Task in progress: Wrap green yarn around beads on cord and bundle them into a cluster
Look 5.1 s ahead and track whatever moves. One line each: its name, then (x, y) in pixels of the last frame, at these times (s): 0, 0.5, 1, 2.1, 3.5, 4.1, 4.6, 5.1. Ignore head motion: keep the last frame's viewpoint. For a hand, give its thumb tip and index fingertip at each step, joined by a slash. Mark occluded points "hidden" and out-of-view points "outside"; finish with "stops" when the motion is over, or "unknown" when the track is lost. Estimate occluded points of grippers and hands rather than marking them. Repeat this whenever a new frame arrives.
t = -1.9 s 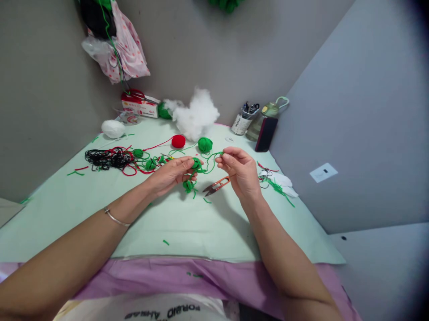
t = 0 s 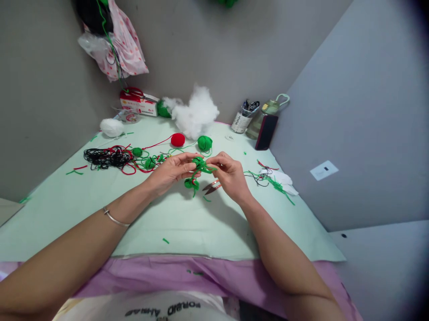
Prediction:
green yarn-wrapped bead cluster: (196, 173) (195, 171) (195, 171) (196, 174) (192, 180) (193, 185) (191, 185) (188, 182)
left hand: (199, 165)/(201, 158) (198, 166)/(199, 157) (198, 164)/(200, 157) (200, 169)/(199, 162) (202, 168)/(200, 175) (204, 171)/(205, 181) (201, 170)/(202, 181) (199, 167)/(200, 180)
right hand: (207, 165)/(204, 167) (203, 168)/(205, 169) (207, 168)/(202, 167) (204, 170)/(205, 171) (212, 159)/(210, 164) (220, 152)/(220, 157) (219, 158)/(214, 153) (206, 172)/(202, 176)

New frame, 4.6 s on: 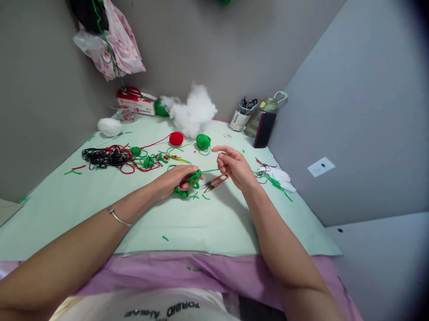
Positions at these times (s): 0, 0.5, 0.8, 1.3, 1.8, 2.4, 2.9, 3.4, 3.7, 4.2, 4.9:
right hand: (217, 156)/(212, 151) (204, 170)/(200, 174) (212, 165)/(203, 167) (210, 166)/(206, 168) (211, 168)/(206, 170) (207, 167)/(207, 169) (203, 163)/(211, 170) (210, 159)/(212, 166) (201, 154)/(215, 168) (213, 157)/(207, 162) (218, 154)/(218, 146)

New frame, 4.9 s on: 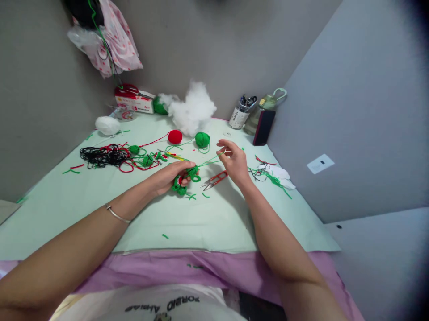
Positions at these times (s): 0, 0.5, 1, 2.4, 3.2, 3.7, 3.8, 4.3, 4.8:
green yarn-wrapped bead cluster: (186, 180) (186, 180) (186, 178) (186, 175) (187, 173) (187, 172) (186, 172) (189, 172) (183, 174)
thin metal needle: hidden (223, 149) (224, 148) hidden (195, 166) hidden hidden hidden hidden
green yarn strand: (210, 160) (209, 159) (209, 159) (206, 157) (200, 169) (212, 152) (213, 150) (214, 155) (212, 156)
left hand: (197, 165)/(194, 175) (197, 165)/(196, 175) (198, 164)/(196, 175) (196, 161)/(197, 165) (193, 159)/(192, 157) (194, 162)/(194, 159) (192, 162)/(193, 156) (194, 162)/(192, 155) (191, 151)/(194, 160)
right hand: (217, 152)/(217, 144) (221, 144)/(219, 146) (226, 137)/(223, 145) (215, 149)/(215, 152) (199, 163)/(199, 168) (227, 146)/(225, 143) (229, 143)/(228, 143) (236, 137)/(231, 137) (234, 138)/(229, 140)

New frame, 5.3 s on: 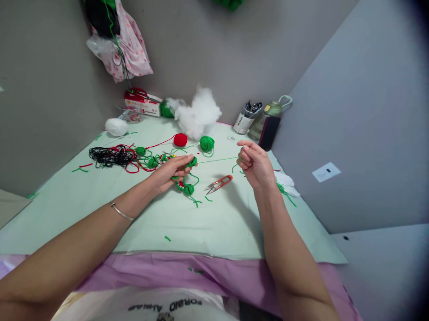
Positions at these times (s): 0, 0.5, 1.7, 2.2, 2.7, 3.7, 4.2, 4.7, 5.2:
green yarn-wrapped bead cluster: (186, 177) (191, 176) (195, 173) (196, 174) (196, 174) (191, 186) (195, 177) stops
green yarn strand: (219, 160) (223, 156) (206, 170) (207, 173) (207, 172) (224, 166) (210, 166) (208, 171) (207, 172)
left hand: (196, 156)/(190, 166) (198, 159)/(196, 167) (199, 162)/(204, 159) (201, 166)/(204, 160) (203, 167)/(204, 161) (205, 180)/(203, 181) (202, 165)/(206, 165) (201, 167)/(206, 161) (201, 167)/(206, 161)
right hand: (243, 147)/(240, 145) (249, 140)/(248, 145) (207, 167)/(207, 171) (207, 167)/(207, 168) (207, 168)/(207, 167) (242, 145)/(248, 151) (214, 162)/(215, 165) (211, 169)/(209, 173) (211, 172)/(209, 176)

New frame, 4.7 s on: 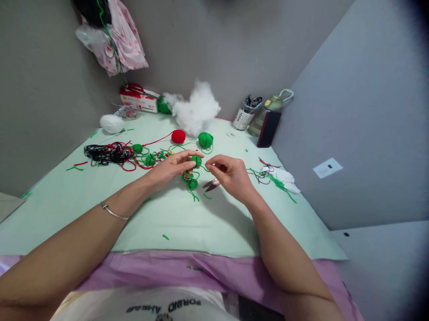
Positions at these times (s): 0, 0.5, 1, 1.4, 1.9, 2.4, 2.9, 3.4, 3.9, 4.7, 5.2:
green yarn-wrapped bead cluster: (192, 173) (193, 172) (194, 171) (192, 165) (193, 166) (194, 168) (198, 179) (193, 184) (193, 181) (189, 170) (193, 169)
orange thread snips: (212, 185) (212, 185) (212, 185) (212, 185) (212, 185) (212, 185) (212, 185) (212, 185) (212, 185) (212, 185) (226, 160)
thin metal needle: (204, 165) (204, 167) (203, 167) (201, 165) (200, 163) (201, 161) (204, 168) (212, 153) (223, 158) (230, 155) (230, 155)
green yarn strand: (206, 169) (205, 169) (204, 171) (203, 169) (201, 169) (202, 170) (205, 180) (209, 175) (213, 169) (198, 160) (198, 157)
left hand: (198, 164)/(204, 157) (198, 164)/(204, 158) (200, 168)/(201, 159) (200, 167)/(196, 157) (201, 169)/(197, 159) (201, 166)/(200, 160) (206, 174)/(198, 184) (202, 175)/(203, 180) (200, 170)/(202, 172) (192, 157)/(197, 155) (198, 168)/(201, 152)
right hand: (209, 166)/(207, 170) (210, 169)/(207, 173) (207, 169)/(205, 173) (202, 164)/(205, 168) (199, 162)/(204, 167) (203, 169)/(204, 161) (201, 167)/(204, 170) (217, 150)/(221, 159) (223, 152)/(226, 154) (236, 156)/(236, 151) (225, 167)/(223, 169)

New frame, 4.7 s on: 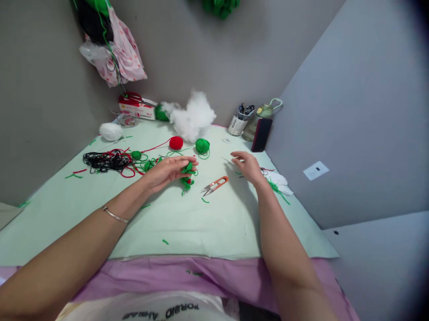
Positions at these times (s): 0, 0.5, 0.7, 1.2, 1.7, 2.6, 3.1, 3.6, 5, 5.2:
green yarn-wrapped bead cluster: (188, 176) (191, 174) (192, 175) (193, 176) (192, 175) (191, 181) (191, 188) (190, 183) (187, 177) (187, 177)
orange thread snips: (215, 185) (222, 166) (210, 161) (199, 171) (208, 162) (204, 177) (218, 181) stops
green yarn strand: (196, 166) (196, 163) (196, 163) hidden hidden hidden (268, 163) (264, 155) (265, 158) (259, 144)
left hand: (190, 163)/(195, 161) (196, 173)/(198, 158) (197, 174)/(200, 157) (199, 177)/(203, 159) (196, 166)/(199, 156) (195, 167)/(206, 168) (200, 173)/(206, 176) (193, 168)/(193, 170) (176, 161)/(177, 161) (175, 160)/(177, 160)
right hand: (232, 162)/(232, 156) (221, 171)/(220, 174) (213, 165)/(208, 172) (201, 173)/(201, 179) (205, 165)/(201, 165) (205, 180)/(194, 159) (264, 162)/(264, 157) (265, 152)/(262, 148) (262, 156)/(263, 158) (260, 144)/(259, 146)

